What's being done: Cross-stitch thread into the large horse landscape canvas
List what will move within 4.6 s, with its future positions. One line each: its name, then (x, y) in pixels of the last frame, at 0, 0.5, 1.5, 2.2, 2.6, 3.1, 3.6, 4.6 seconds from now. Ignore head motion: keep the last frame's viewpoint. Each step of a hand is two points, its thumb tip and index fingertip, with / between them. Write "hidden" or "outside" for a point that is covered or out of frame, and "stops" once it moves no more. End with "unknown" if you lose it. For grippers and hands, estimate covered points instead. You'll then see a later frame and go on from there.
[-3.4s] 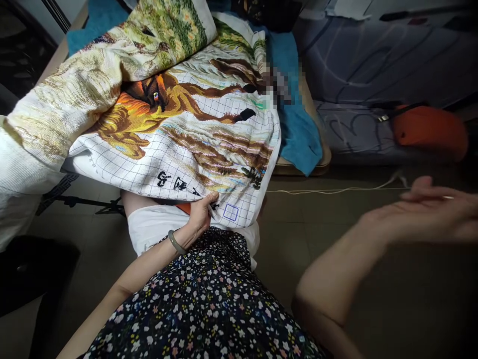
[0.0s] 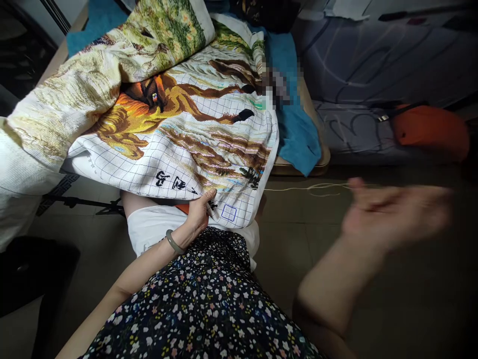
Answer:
needle with yellow thread: (418, 191) (222, 195) (218, 199) (216, 198) (216, 197) (225, 188) (388, 183) (221, 194)
left hand: (216, 190)/(209, 181) (216, 190)/(209, 183) (216, 189)/(211, 190) (216, 188)/(212, 192) (216, 189)/(212, 194) (216, 190)/(213, 189) (216, 190)/(210, 182) (215, 190)/(211, 189)
right hand: (429, 182)/(402, 198) (224, 197)/(220, 197) (218, 199)/(219, 203) (218, 199)/(216, 202) (216, 198)/(218, 200) (237, 181)/(237, 182) (354, 177)/(342, 192) (224, 198)/(220, 199)

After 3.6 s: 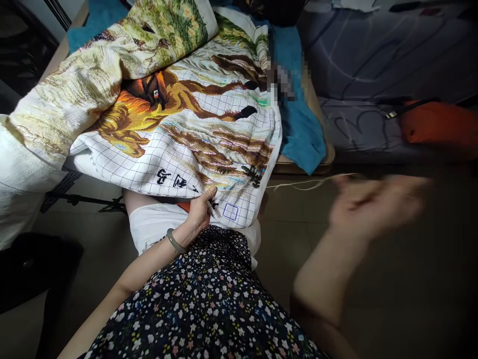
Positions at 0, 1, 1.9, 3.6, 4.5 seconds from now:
needle with yellow thread: (396, 182) (222, 192) (218, 197) hidden (227, 194)
left hand: (217, 188)/(211, 180) (217, 188)/(212, 187) (216, 187)/(214, 188) (220, 191)/(215, 191) (220, 192)/(216, 192)
right hand: (360, 176)/(347, 191) (225, 196)/(221, 197) (219, 197)/(218, 202) unknown

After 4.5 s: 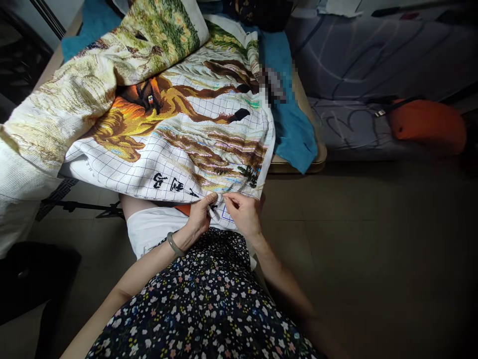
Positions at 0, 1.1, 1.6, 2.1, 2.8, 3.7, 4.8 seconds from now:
needle with yellow thread: (223, 195) (219, 196) (220, 188) (365, 180) (222, 196) (219, 198) (223, 189)
right hand: (226, 197)/(221, 196) (218, 197)/(219, 200) (222, 187)/(222, 187) (336, 178)/(322, 188) (225, 201)/(219, 198) (220, 201)/(219, 204) (219, 193)/(225, 186)

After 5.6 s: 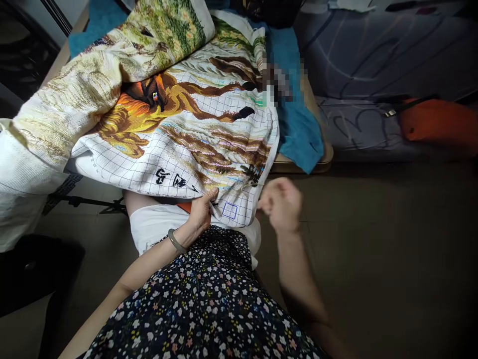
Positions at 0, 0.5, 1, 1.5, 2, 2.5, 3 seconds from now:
needle with yellow thread: (260, 199) (222, 196) (220, 197) (219, 195) (227, 188) (357, 181) (224, 194)
right hand: (270, 181)/(265, 185) (225, 198)/(220, 196) (219, 199)/(220, 203) (219, 197)/(218, 200) (237, 180)/(236, 183) (321, 182)/(318, 192) (227, 198)/(221, 195)

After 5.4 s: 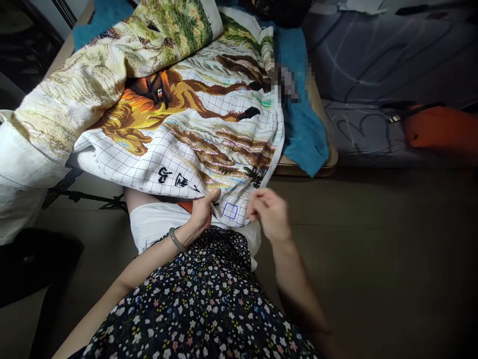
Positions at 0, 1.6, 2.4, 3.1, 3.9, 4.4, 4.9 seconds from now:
needle with yellow thread: (253, 193) (221, 195) (414, 197) (223, 193) (221, 195) (253, 190) (304, 181)
left hand: (220, 189)/(213, 183) (220, 188)/(217, 192) (219, 189)/(213, 179) (218, 189)/(212, 185) (219, 188)/(215, 191) (218, 189)/(214, 186) (218, 190)/(211, 181)
right hand: (244, 194)/(240, 197) (221, 194)/(223, 196) (395, 175)/(371, 188) (226, 196)/(220, 195) (218, 197)/(219, 201) unknown

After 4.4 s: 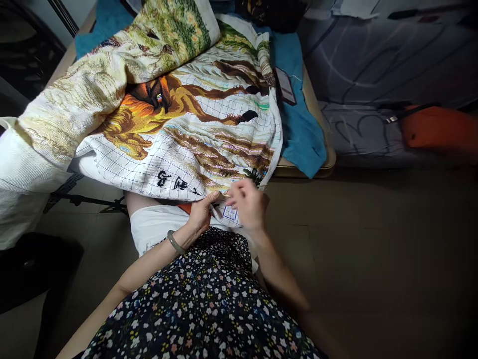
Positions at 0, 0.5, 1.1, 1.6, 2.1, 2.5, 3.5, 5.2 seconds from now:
needle with yellow thread: (253, 192) (303, 183) (223, 194) (220, 198) (217, 196) (219, 195) (216, 192) (370, 177)

